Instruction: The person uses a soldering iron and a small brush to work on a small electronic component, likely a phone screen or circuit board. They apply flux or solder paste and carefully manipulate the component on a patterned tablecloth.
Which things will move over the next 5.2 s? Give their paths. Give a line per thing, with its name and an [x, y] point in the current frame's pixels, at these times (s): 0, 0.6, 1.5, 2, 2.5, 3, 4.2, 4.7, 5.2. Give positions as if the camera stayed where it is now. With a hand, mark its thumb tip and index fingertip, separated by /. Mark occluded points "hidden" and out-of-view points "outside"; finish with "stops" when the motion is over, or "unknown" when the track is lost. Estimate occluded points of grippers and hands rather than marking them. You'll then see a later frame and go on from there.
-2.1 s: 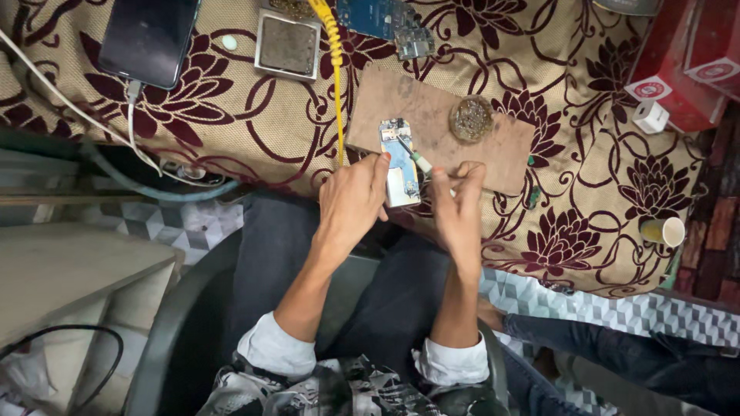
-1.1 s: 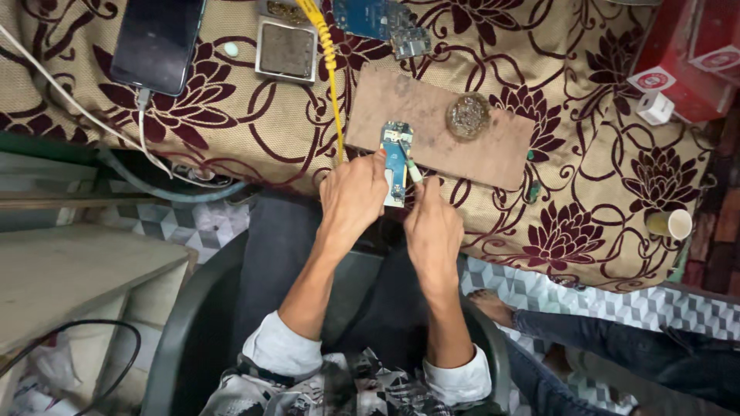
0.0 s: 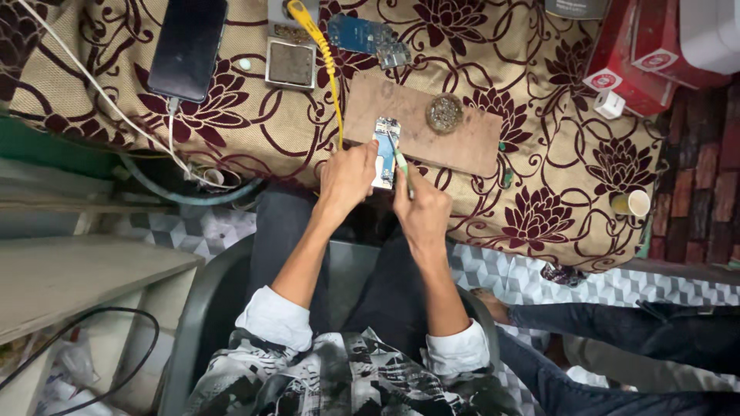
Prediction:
right hand: [398, 166]/[405, 157] [418, 157]/[405, 174] [400, 159]/[400, 164] [404, 166]/[411, 155] [403, 156]/[406, 143] [410, 164]/[413, 165] [410, 154]/[401, 175] [416, 148]/[407, 162] [410, 158]/[415, 152]

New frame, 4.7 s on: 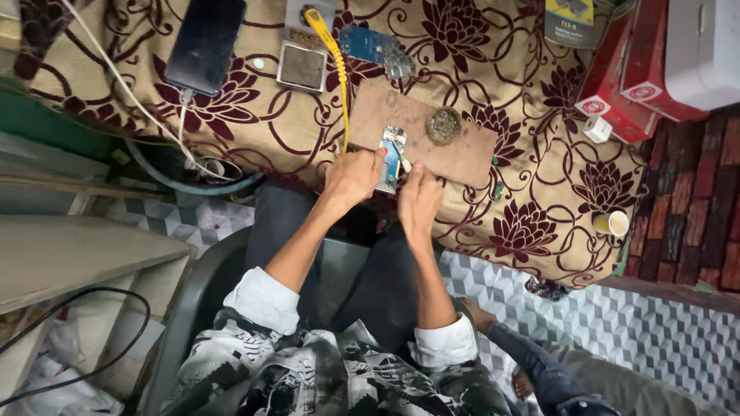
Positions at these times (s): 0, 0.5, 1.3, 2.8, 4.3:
small green and white screwdriver: [407, 166] [413, 163] [412, 159] hidden [495, 155]
left hand: [384, 148]/[372, 174] [386, 149]/[372, 178] [390, 145]/[379, 172] [391, 157]/[377, 183] [363, 156]/[364, 145]
right hand: [419, 158]/[409, 171] [412, 167]/[418, 162] [409, 163]/[414, 168] [462, 110]/[462, 96] [389, 58]/[396, 24]

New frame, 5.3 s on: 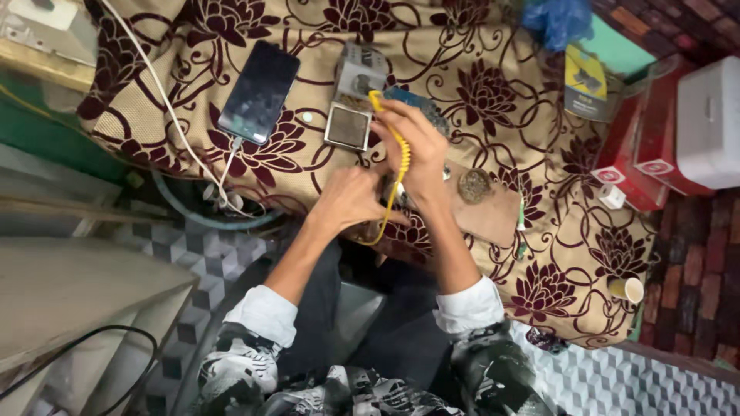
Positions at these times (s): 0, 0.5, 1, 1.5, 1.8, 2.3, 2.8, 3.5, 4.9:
small blue and white circuit board: [401, 191] [407, 186] [412, 182] [416, 177] [415, 181] [423, 175] [425, 175] [433, 182] [444, 163]
yellow soldering iron: [379, 105] [380, 106] [407, 132] [571, 199] [567, 213] [558, 210] [559, 203] [571, 248] [526, 237]
left hand: [404, 222]/[385, 174] [401, 203]/[387, 169] [393, 205]/[386, 175] [396, 186]/[372, 175] [398, 170]/[381, 172] [409, 163]/[389, 153] [409, 156]/[390, 167] [425, 176]/[413, 181] [442, 176]/[432, 183]
right hand: [374, 122]/[379, 106] [378, 117]/[391, 96] [416, 148]/[423, 135] [596, 204]/[599, 201] [589, 215]/[593, 211] [580, 207]/[584, 203] [580, 196]/[583, 195] [611, 259]/[609, 246] [546, 247]/[550, 237]

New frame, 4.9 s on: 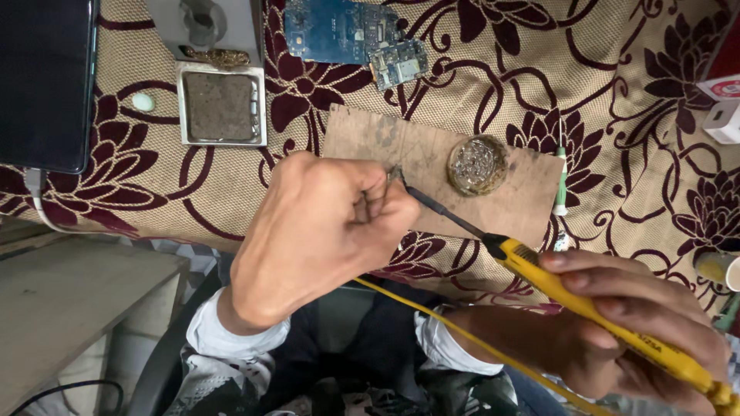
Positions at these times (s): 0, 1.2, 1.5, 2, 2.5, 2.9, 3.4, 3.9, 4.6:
small blue and white circuit board: [395, 176] [397, 176] [397, 176] [398, 176] [352, 172] [359, 176] [358, 175] [356, 173] [372, 169]
yellow soldering iron: [555, 288] [541, 305] [534, 301] [525, 308] [534, 251] [576, 230] [596, 234] [639, 259] [288, 178]
left hand: [392, 205]/[368, 227] [382, 198]/[347, 227] [381, 198]/[346, 224] [382, 201]/[351, 230] [315, 150]/[305, 154] [313, 153]/[308, 154] [313, 152]/[308, 151] [309, 155]/[305, 152] outside
right hand: [589, 329]/[602, 308] [556, 355]/[578, 330] [549, 347]/[575, 329] [525, 362]/[533, 333] [544, 276]/[568, 261] [616, 253]/[631, 238] [660, 256]/[654, 245] [690, 310]/[714, 297] [276, 202]/[282, 203]

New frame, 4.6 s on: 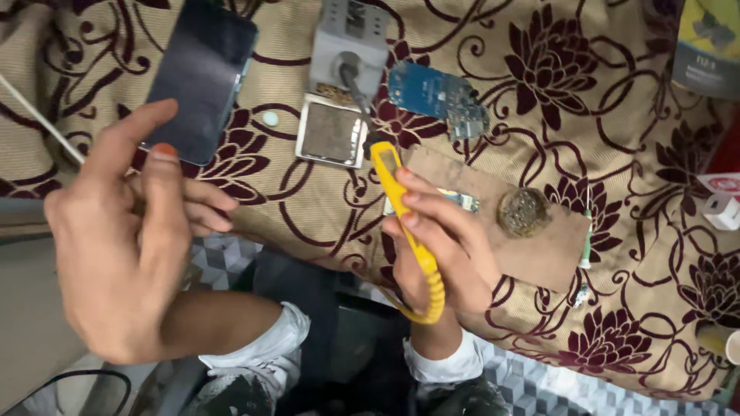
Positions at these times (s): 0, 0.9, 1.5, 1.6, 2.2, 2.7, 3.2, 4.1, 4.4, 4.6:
small blue and white circuit board: [437, 201] [437, 201] [447, 198] [458, 198] [467, 221] [465, 229] [453, 237] [470, 244] [468, 238] [477, 242]
small green and white screwdriver: [606, 233] [606, 233] [677, 269] [661, 276] [597, 272] [580, 266] [564, 279] [560, 292] [587, 298] [571, 287]
yellow soldering iron: [398, 194] [369, 100] stops
left hand: [161, 146]/[173, 105] [424, 295]/[481, 238] [420, 208]/[446, 162] [444, 203]/[477, 160] [473, 229]/[491, 210] [463, 232]/[483, 219] [450, 232]/[460, 224] [481, 232]/[489, 225] [475, 234]/[477, 228] [485, 241]/[482, 235]
right hand: [393, 211]/[410, 212] [604, 260]/[616, 248] [663, 285]/[658, 272] [654, 293]/[645, 270] [573, 267]/[582, 253] [561, 261]/[567, 246] [558, 278]/[546, 266] [571, 260]/[545, 282] [600, 272]/[573, 302] [583, 263]/[565, 281]

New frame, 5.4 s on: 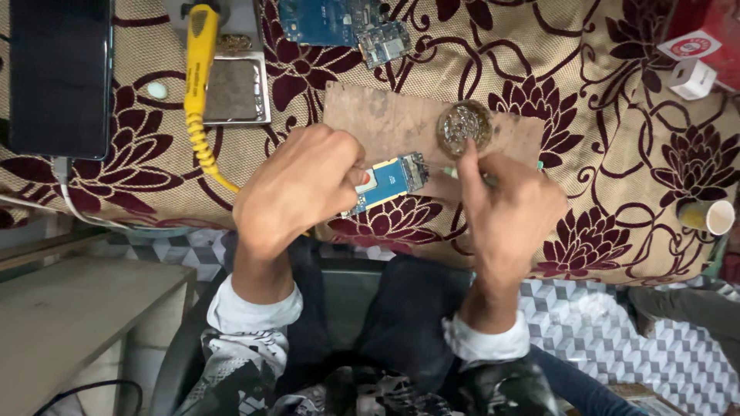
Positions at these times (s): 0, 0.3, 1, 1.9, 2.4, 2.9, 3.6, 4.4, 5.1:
small blue and white circuit board: [382, 184] [375, 186] [379, 191] [390, 172] [384, 161] [386, 140] [386, 134] [380, 138] [390, 133]
small green and white screwdriver: [488, 179] [461, 165] [455, 228] [452, 226] [457, 217] [435, 213] [441, 221] [416, 203] [440, 201]
left hand: [363, 173]/[351, 160] [357, 185]/[344, 170] [372, 173]/[351, 162] [405, 120]/[397, 93] [375, 66]/[376, 67] [368, 44]/[373, 32] [375, 85]/[373, 49] [370, 62]/[372, 44] [388, 108]/[367, 55]
right hand: [468, 144]/[479, 164] [464, 128]/[483, 150] [451, 226]/[457, 217] [449, 223]/[453, 211] [438, 209]/[444, 202] [430, 215]/[443, 213] [439, 219]/[445, 216] [404, 207]/[423, 203] [428, 200]/[443, 198]

